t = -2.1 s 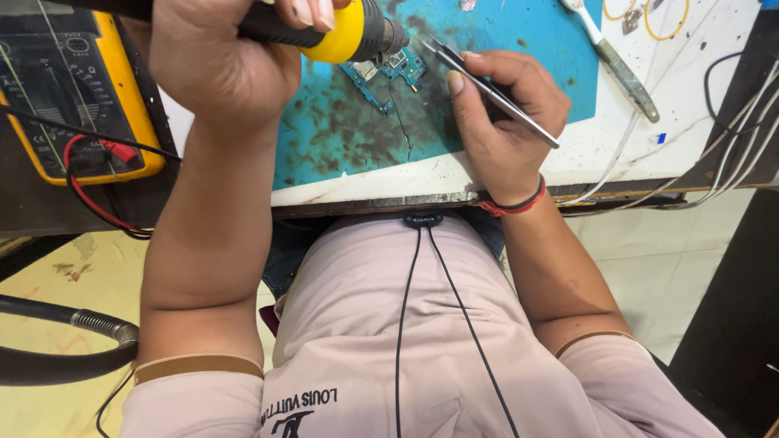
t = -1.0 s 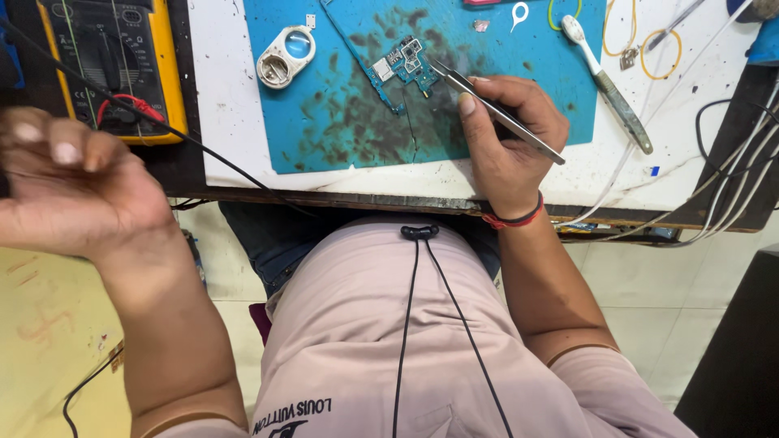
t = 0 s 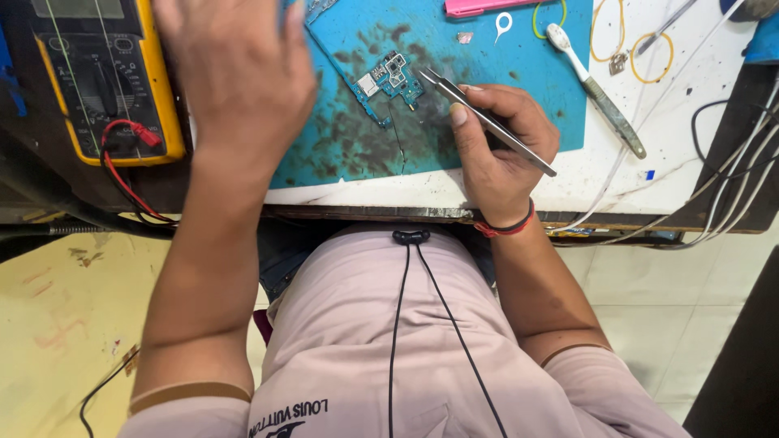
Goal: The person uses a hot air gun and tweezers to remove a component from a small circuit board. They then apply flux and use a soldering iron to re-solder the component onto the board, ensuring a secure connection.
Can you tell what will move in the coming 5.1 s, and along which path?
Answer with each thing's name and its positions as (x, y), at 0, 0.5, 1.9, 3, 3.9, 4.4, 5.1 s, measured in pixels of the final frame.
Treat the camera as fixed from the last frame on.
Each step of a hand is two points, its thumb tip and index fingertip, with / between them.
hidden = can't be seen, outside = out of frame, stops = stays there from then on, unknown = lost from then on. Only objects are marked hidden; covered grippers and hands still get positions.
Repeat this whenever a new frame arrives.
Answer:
metal tweezers: (488, 122) (498, 119) (414, 122) (414, 125) (417, 126) (443, 124) (475, 115)
right hand: (459, 109)/(473, 95) (467, 107)/(481, 92) (399, 127)/(415, 110) (400, 129)/(415, 112) (401, 127)/(417, 114) (431, 125)/(446, 109) (450, 112)/(459, 95)

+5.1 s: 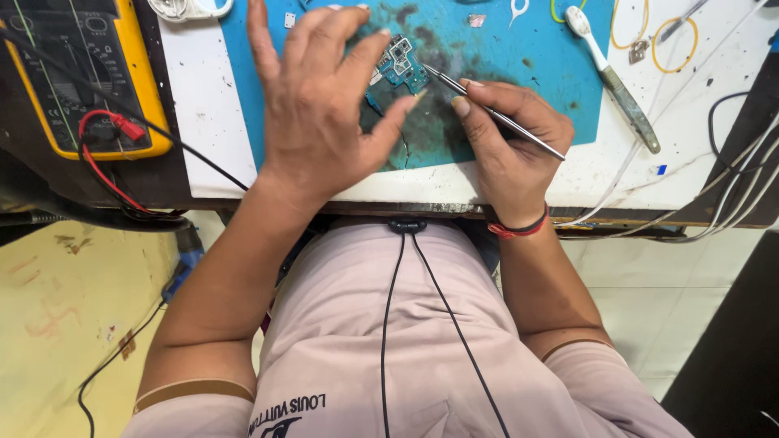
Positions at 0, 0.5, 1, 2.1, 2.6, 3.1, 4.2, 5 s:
metal tweezers: (494, 113) (485, 106) (486, 107) (583, 33) (556, 2) stops
small blue circuit board: (397, 66) (396, 65) (395, 63) (395, 65) (373, 64) (373, 64) (387, 59) (370, 52)
grey soldering iron: hidden hidden hidden hidden hidden hidden (530, 146) (490, 140)
left hand: (394, 99)/(373, 40) (392, 108)/(380, 52) (391, 107)/(378, 51) (393, 113)/(383, 40) outside outside (396, 115)/(372, 66) (373, 108)/(368, 44)
right hand: (462, 105)/(472, 87) (453, 100)/(464, 81) (456, 100)/(467, 82) (527, 74)/(599, 19) (500, 83)/(540, 52) (488, 92)/(516, 67) (497, 110)/(502, 104) (448, 119)/(460, 107)

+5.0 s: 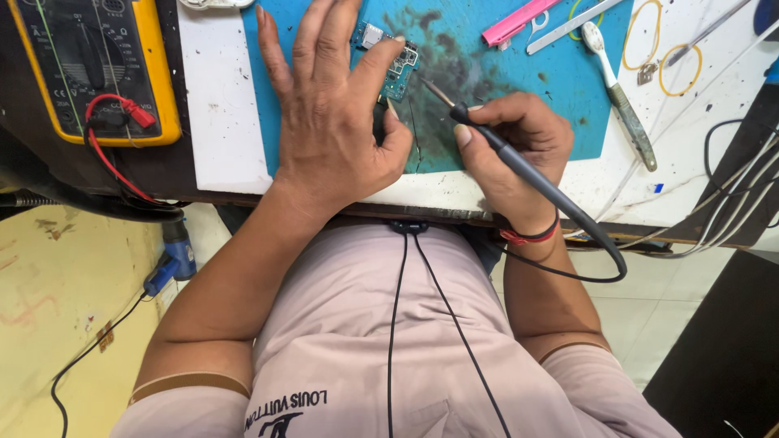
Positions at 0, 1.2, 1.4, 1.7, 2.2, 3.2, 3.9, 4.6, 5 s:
left hand: (391, 114)/(391, 50) (402, 110)/(392, 80) stops

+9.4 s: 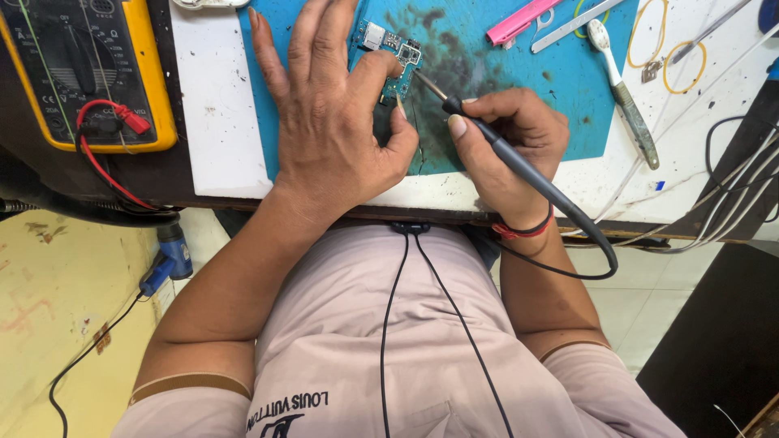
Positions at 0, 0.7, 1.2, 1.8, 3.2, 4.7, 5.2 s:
small blue circuit board: (396, 51) (397, 51) (397, 52) (397, 51) (396, 51) (401, 61) (402, 79)
left hand: (400, 112)/(388, 80) (400, 113)/(388, 79) (401, 112)/(389, 78) (401, 113)/(390, 77) (400, 112)/(388, 78) (397, 122)/(399, 38) (416, 120)/(387, 68)
right hand: (456, 120)/(472, 110) (458, 123)/(470, 114) (456, 125)/(470, 117) (456, 121)/(470, 113) (454, 125)/(468, 120) (474, 118)/(487, 101) (468, 119)/(489, 111)

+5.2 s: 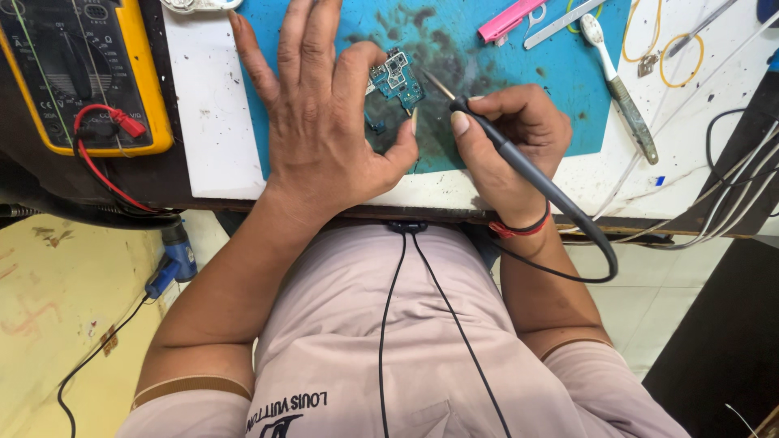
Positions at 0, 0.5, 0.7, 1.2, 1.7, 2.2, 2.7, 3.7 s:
grey soldering iron: (508, 150) (498, 157) (497, 156) stops
right hand: (459, 116)/(480, 108) (450, 121)/(468, 117) (450, 121)/(469, 117) (448, 122)/(466, 119) (446, 123)/(462, 118) stops

